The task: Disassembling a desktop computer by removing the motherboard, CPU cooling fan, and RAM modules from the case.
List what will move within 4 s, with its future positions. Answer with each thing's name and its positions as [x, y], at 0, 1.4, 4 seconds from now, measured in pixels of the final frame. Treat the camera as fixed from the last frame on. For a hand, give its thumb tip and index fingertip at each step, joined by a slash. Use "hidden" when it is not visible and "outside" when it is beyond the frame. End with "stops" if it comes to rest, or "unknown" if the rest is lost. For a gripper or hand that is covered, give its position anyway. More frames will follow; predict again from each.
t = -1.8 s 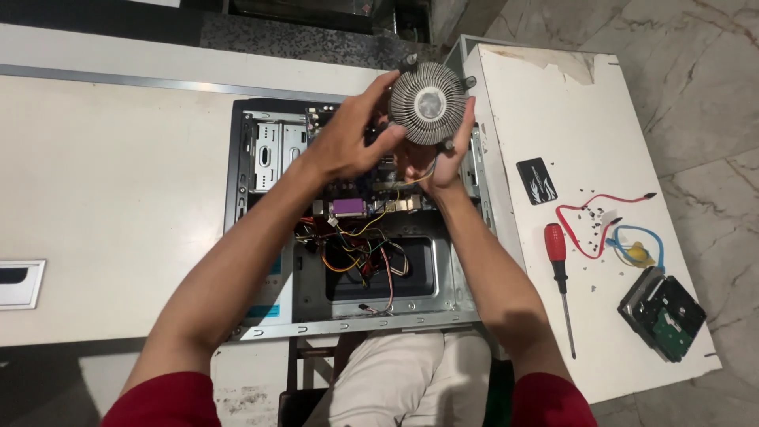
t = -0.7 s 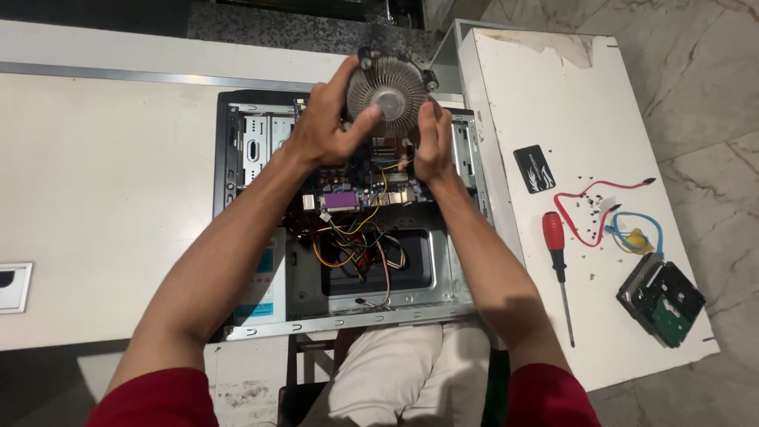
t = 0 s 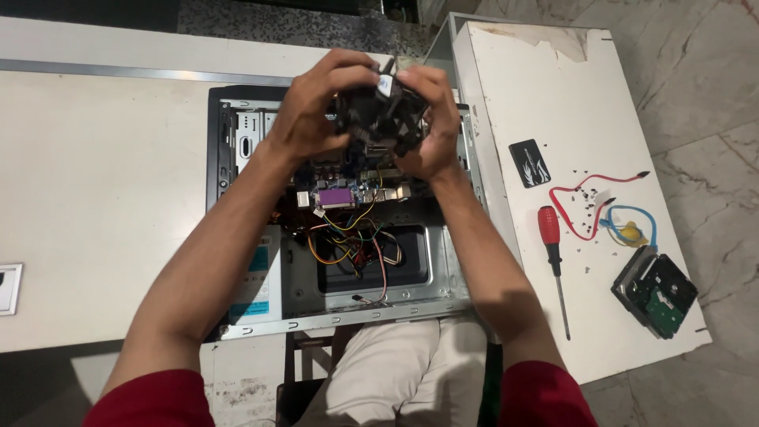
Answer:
round CPU cooler with black fan and finned heatsink: [382, 109] [370, 87] [750, 88]
left hand: [375, 110]/[374, 76] [366, 107]/[362, 93] [351, 88]/[352, 99]
right hand: [378, 121]/[400, 73] [383, 120]/[389, 95] [729, 102]/[745, 94]

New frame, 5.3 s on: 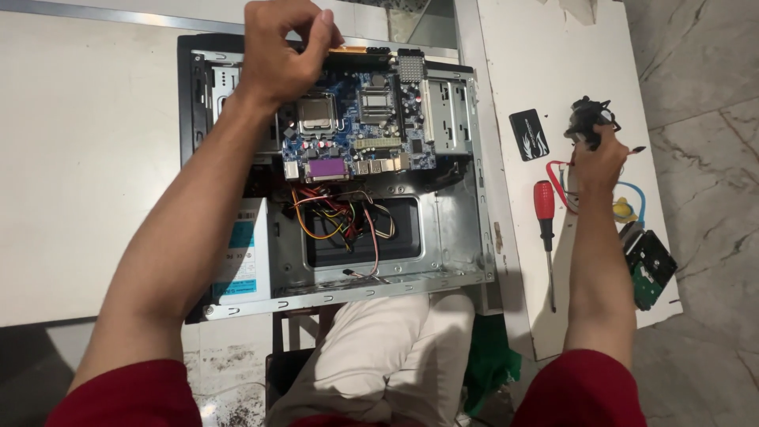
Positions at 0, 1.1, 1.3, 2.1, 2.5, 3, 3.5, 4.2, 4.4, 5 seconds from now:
left hand: [331, 18]/[340, 41] [327, 22]/[330, 30] [324, 21]/[329, 30] [329, 20]/[332, 35] [327, 21]/[331, 38] [319, 18]/[329, 33] [316, 13]/[326, 36] stops
right hand: [584, 147]/[596, 129] [353, 119]/[355, 118] [345, 117]/[354, 85] [354, 115]/[355, 92] [340, 123]/[344, 102] [338, 126]/[352, 118] [341, 103]/[345, 102] [319, 85]/[320, 85] [319, 98]/[317, 94] [326, 109]/[339, 103]

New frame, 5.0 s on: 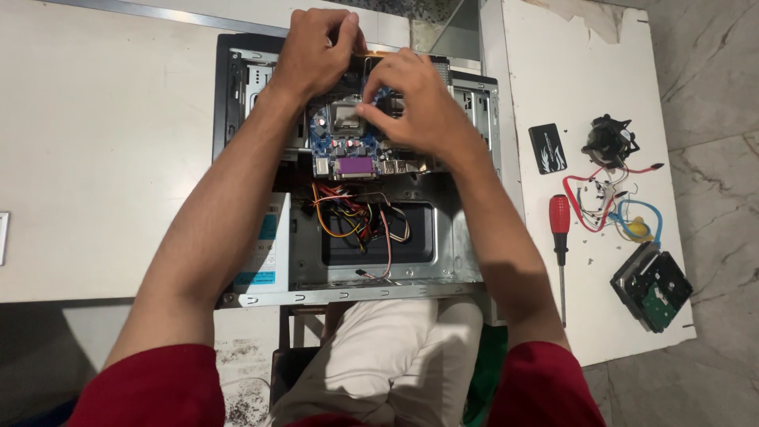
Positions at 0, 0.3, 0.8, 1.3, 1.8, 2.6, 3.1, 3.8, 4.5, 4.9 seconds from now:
small square CPU chip: [345, 115] [345, 115] [344, 114] [348, 116] [491, 27] [597, 254] [598, 287] [593, 288] stops
right hand: [358, 115]/[371, 110] [368, 139]/[374, 138] [351, 128]/[347, 101] [352, 136]/[356, 105] [494, 51]/[493, 11] [601, 250]/[612, 244] [587, 285]/[606, 285] [583, 287]/[602, 288] stops

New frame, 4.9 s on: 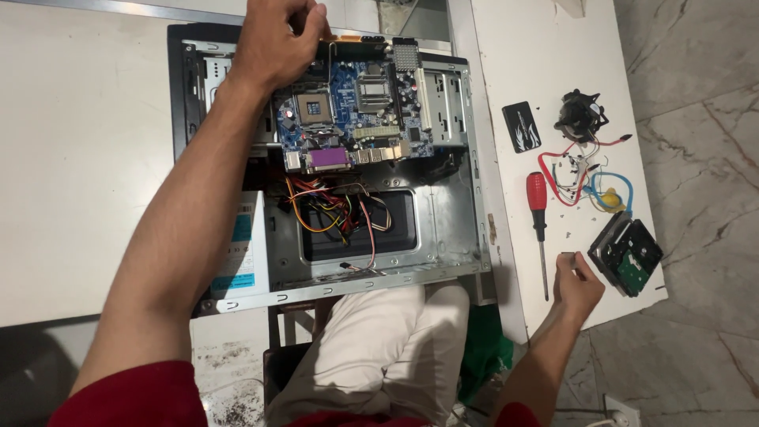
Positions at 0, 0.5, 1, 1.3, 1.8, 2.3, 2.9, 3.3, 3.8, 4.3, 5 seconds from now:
green RAM stick: [346, 52] [346, 52] [346, 52] [346, 52] [346, 52] [346, 52] [346, 52] [346, 52] [329, 56] [344, 17] [359, 6]
left hand: [322, 15]/[322, 38] [309, 16]/[323, 33] [288, 11]/[306, 13] [275, 18]/[271, 35] [265, 66]/[272, 25] [265, 41]/[272, 27] [264, 43]/[292, 34] [267, 44]/[295, 37] [267, 43]/[295, 37] [271, 32]/[292, 39] [281, 31]/[277, 25]
right hand: [562, 259]/[578, 259] [464, 86]/[462, 77] [387, 42]/[385, 39] [389, 53]/[384, 34] [389, 59]/[385, 42] [391, 41]/[383, 32] [334, 79]/[331, 63] [335, 111]/[354, 123] [366, 56]/[361, 52] [379, 37]/[377, 31] [384, 30]/[385, 17]

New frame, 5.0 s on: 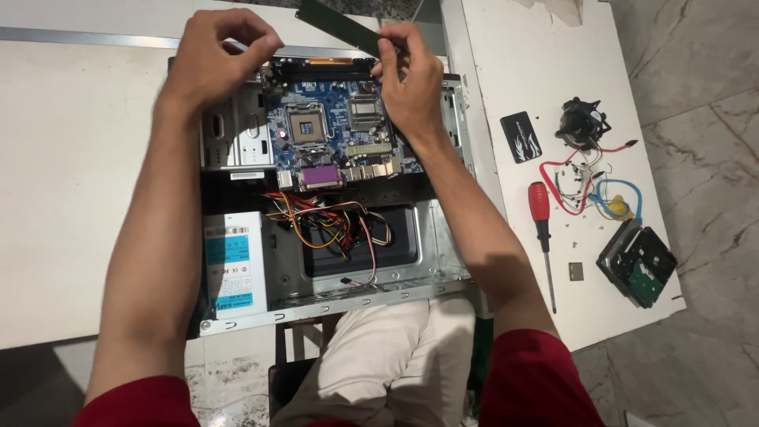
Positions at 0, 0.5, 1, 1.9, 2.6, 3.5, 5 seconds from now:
green RAM stick: [343, 26] [342, 30] [341, 30] [340, 31] [341, 34] [340, 36] [426, 43]
left hand: [278, 51]/[275, 45] [276, 83]/[279, 60] [273, 82]/[277, 63] [271, 82]/[275, 64] [273, 79]/[278, 63] [282, 78]/[279, 68] [354, 66]/[346, 51]
right hand: [377, 45]/[377, 34] [376, 44]/[376, 35] [375, 45]/[375, 37] [374, 46]/[375, 37] [375, 47]/[375, 41] [374, 47]/[375, 42] [355, 73]/[379, 68]

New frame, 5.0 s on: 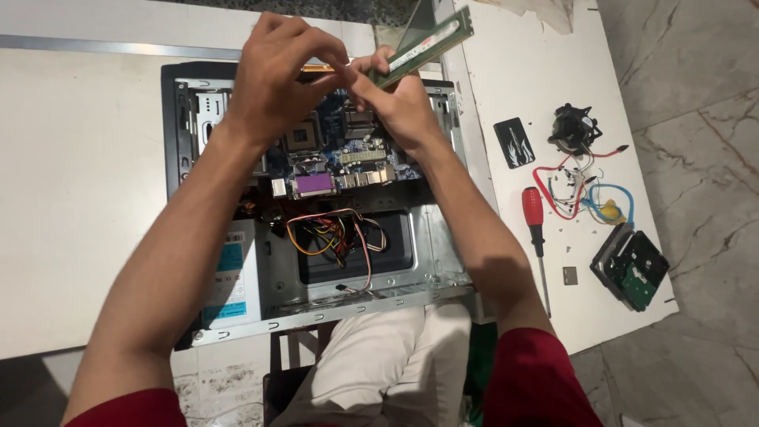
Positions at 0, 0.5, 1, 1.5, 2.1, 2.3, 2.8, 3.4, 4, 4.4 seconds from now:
green RAM stick: [421, 49] [430, 45] [432, 49] [583, 113] [609, 233] [625, 202] [591, 256] [588, 256] hidden hidden
left hand: [350, 71]/[342, 56] [355, 84]/[348, 66] [360, 94]/[352, 64] [304, 54]/[303, 53] [301, 50]/[294, 50] stops
right hand: [351, 78]/[375, 73] [354, 86]/[388, 78] [360, 85]/[393, 86] [530, 145]/[551, 147] [561, 197]/[571, 200] [592, 210]/[601, 221] [586, 262]/[587, 279] [581, 265]/[592, 277] [549, 196]/[548, 188] [611, 78]/[628, 64]

